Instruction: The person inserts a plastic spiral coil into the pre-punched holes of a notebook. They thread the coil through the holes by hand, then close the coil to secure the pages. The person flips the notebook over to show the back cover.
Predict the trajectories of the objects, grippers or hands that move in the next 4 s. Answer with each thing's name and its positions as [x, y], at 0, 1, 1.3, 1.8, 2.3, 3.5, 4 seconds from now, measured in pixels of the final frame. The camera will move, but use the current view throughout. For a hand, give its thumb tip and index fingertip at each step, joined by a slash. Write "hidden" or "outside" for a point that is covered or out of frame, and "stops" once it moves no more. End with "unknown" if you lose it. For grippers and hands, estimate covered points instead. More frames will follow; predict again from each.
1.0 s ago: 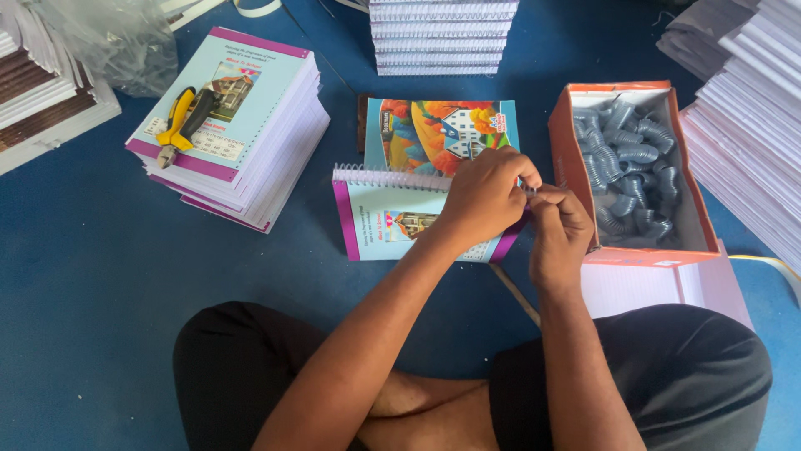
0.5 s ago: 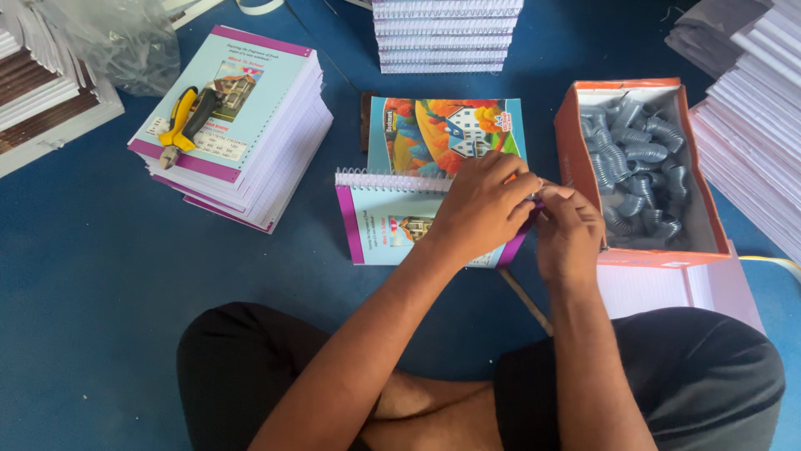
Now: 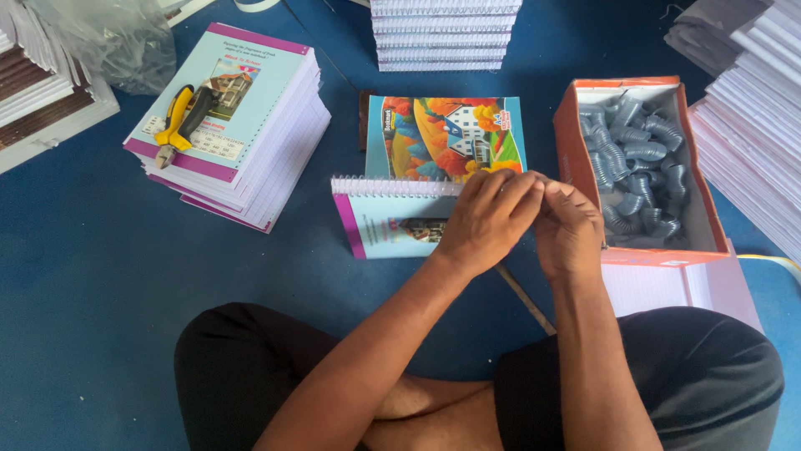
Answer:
light blue notebook with purple borders: [425, 220] [428, 231] [428, 230] [426, 230] [445, 232] [493, 256] [451, 248]
clear plastic spiral coil: [432, 187] [434, 192] [433, 191] [433, 195] [450, 199] [484, 218] [453, 223]
left hand: [528, 205]/[537, 182] [530, 200]/[526, 184] [526, 199]/[525, 182] [515, 198]/[518, 169] [448, 209]/[448, 194] [464, 226]/[484, 204] [444, 234]/[440, 217]
right hand: [555, 188]/[540, 183] [548, 187]/[539, 183] [554, 186]/[542, 188] [544, 192]/[526, 169] [549, 199]/[551, 182] [514, 244]/[455, 275] [567, 253]/[548, 203]

